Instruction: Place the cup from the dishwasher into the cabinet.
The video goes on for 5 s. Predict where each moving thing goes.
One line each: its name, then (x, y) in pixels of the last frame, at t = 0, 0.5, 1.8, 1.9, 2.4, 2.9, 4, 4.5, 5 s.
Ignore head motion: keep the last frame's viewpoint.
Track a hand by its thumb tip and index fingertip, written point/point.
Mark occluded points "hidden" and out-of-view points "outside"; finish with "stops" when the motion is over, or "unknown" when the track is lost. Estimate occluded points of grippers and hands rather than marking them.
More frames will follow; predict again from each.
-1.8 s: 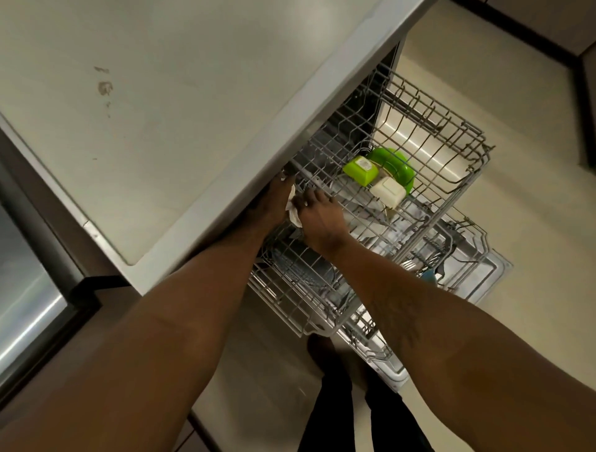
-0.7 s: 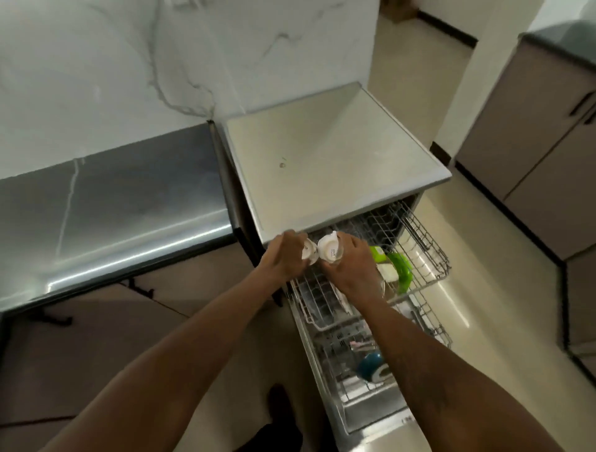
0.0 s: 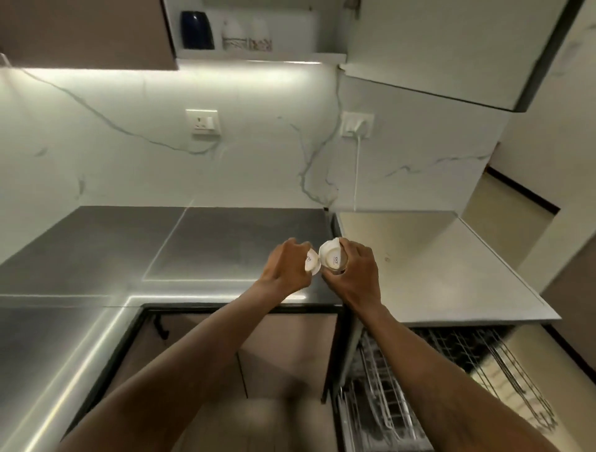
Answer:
white cup with blue flower: (311, 261) (245, 184) (225, 32) (228, 34) (231, 37) stops
white cup with gold trim: (332, 255) (266, 174) (256, 32) (256, 32) (259, 35) stops
left hand: (308, 274)/(306, 263) (244, 191)/(240, 169) (230, 30)/(221, 15) (235, 33)/(227, 20) (237, 34)/(231, 26) (234, 36)/(229, 23) (269, 126)/(267, 102) (288, 196)/(291, 172) (357, 284)/(360, 260)
right hand: (324, 270)/(341, 242) (255, 185)/(275, 153) (244, 34)/(258, 14) (244, 32)/(260, 13) (249, 35)/(269, 23) (247, 44)/(270, 30) (280, 114)/(291, 89) (300, 193)/(310, 167) (365, 281)/(375, 256)

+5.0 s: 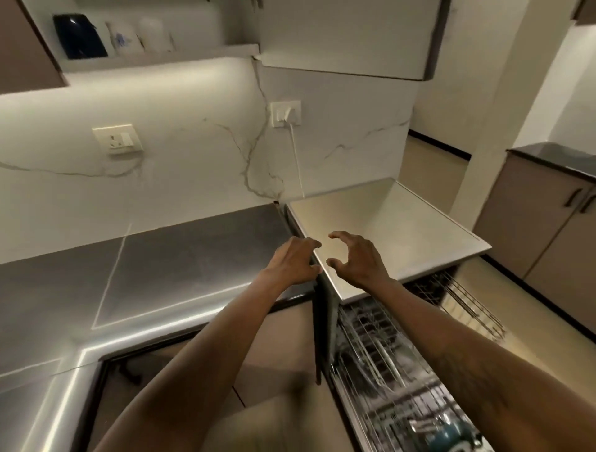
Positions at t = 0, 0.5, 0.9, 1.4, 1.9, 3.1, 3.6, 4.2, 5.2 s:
small green square bowl: hidden (435, 317) (435, 317) (438, 313) (436, 320) (427, 298) (382, 278) (274, 246) (175, 63)
small white square bowl: hidden (446, 336) (446, 336) (444, 333) (438, 336) (445, 304) (393, 271) (299, 234) (208, 61)
left hand: (321, 268)/(319, 244) (420, 311)/(415, 308) (446, 321)/(447, 315) (440, 324)/(433, 316) (437, 324)/(439, 316) (422, 313)/(420, 296) (379, 294)/(376, 276) (269, 262)/(272, 236) (175, 85)/(165, 34)
right hand: (328, 263)/(331, 237) (419, 309)/(413, 296) (453, 326)/(452, 322) (450, 332)/(453, 328) (435, 335)/(447, 327) (444, 313)/(451, 298) (400, 292)/(397, 264) (303, 256)/(301, 223) (207, 84)/(210, 42)

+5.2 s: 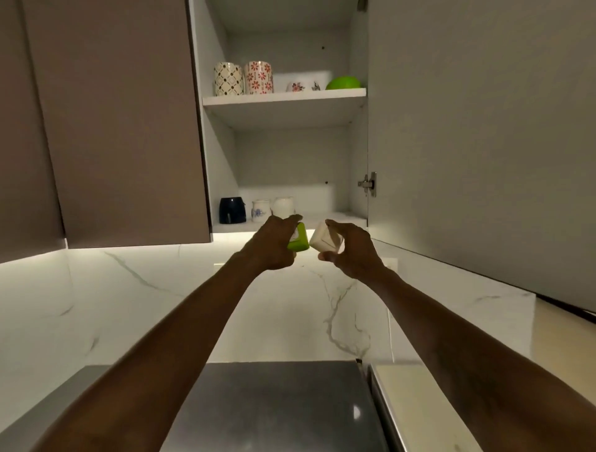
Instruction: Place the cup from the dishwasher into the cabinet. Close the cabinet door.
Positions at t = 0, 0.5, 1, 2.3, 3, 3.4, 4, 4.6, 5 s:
small green square bowl: (298, 239) (314, 211) (323, 216) stops
small white square bowl: (325, 238) (333, 205) (335, 215) (344, 214) (344, 214) (344, 214) (344, 214) (344, 214) hidden
brown cabinet door with taped drawing: (484, 140) (484, 140) (484, 140) (484, 140) (484, 140) (484, 140) (484, 140) (472, 19) (446, 20)
left hand: (293, 255)/(296, 217) (315, 224)/(313, 200) (315, 221)/(323, 205) (315, 230)/(316, 205) (316, 279)/(302, 230) (349, 295)/(331, 219) (538, 318)/(513, 190) outside (524, 299)/(538, 182)
right hand: (321, 258)/(330, 224) (335, 218)/(330, 193) (340, 215)/(329, 209) (348, 227)/(344, 209) (337, 250)/(345, 228) (364, 254)/(374, 226) (528, 240)/(557, 180) (595, 246)/outside (519, 258)/(553, 207)

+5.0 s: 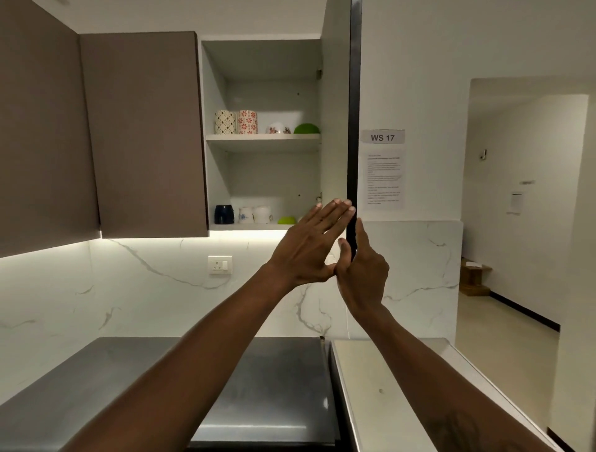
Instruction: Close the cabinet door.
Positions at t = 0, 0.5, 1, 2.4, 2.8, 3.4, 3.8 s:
brown cabinet door with taped drawing: (343, 116) (301, 128) (276, 150) (247, 176) (237, 179) (218, 177) (218, 177)
left hand: (342, 256)/(347, 208) (269, 262)/(276, 216) (215, 255)/(220, 214) (200, 238)/(200, 210) (203, 236)/(203, 210) (205, 235)/(205, 210) (180, 237)/(176, 208)
right hand: (343, 240)/(361, 219) (263, 242)/(277, 220) (211, 239)/(233, 208) (198, 227)/(210, 205) (200, 225)/(213, 205) (201, 225)/(214, 204) (189, 223)/(201, 203)

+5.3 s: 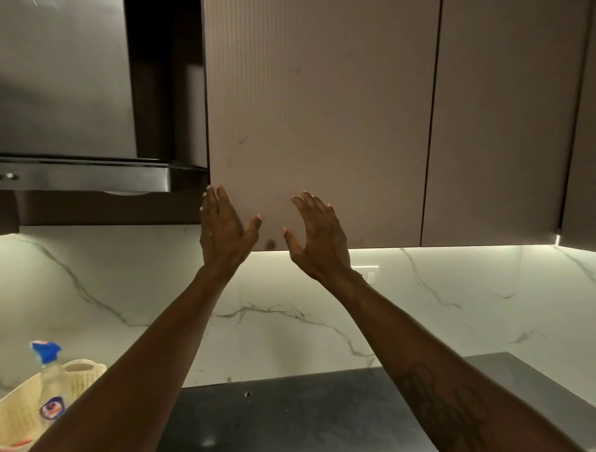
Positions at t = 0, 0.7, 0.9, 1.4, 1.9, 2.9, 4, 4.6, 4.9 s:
plain brown cabinet door: (319, 123) (305, 118) (301, 114) (313, 94) (371, 87) (562, 79) (572, 121) (572, 197) (572, 197)
left hand: (261, 216)/(219, 188) (241, 192)/(208, 189) (219, 181)/(212, 191) (219, 174)/(229, 195) (303, 172)/(324, 209) outside outside outside outside
right hand: (286, 229)/(295, 198) (259, 226)/(275, 197) (257, 226)/(274, 195) (254, 228)/(288, 186) (322, 237)/(355, 180) outside outside outside outside

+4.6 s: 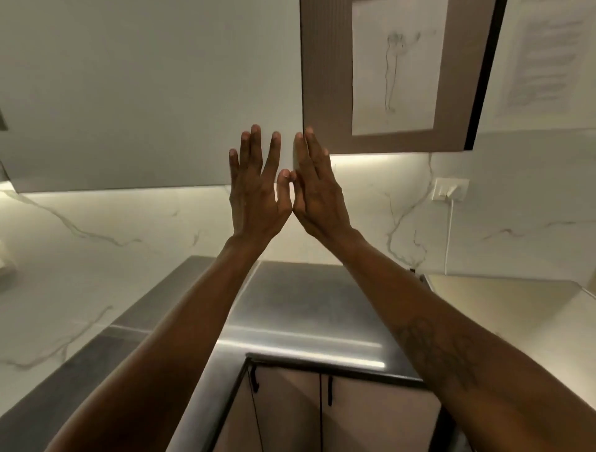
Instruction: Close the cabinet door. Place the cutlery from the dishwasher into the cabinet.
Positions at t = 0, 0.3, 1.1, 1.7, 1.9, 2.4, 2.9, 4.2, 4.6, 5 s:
upper wire dishwasher rack: hidden outside outside outside outside outside outside (549, 435) (563, 439) (563, 439)
left hand: (286, 173)/(272, 139) (337, 250)/(326, 219) outside/(505, 431) outside outside outside outside outside/(546, 444) outside outside
right hand: (297, 177)/(307, 145) (353, 256)/(358, 226) outside outside outside outside outside outside/(580, 450) outside outside

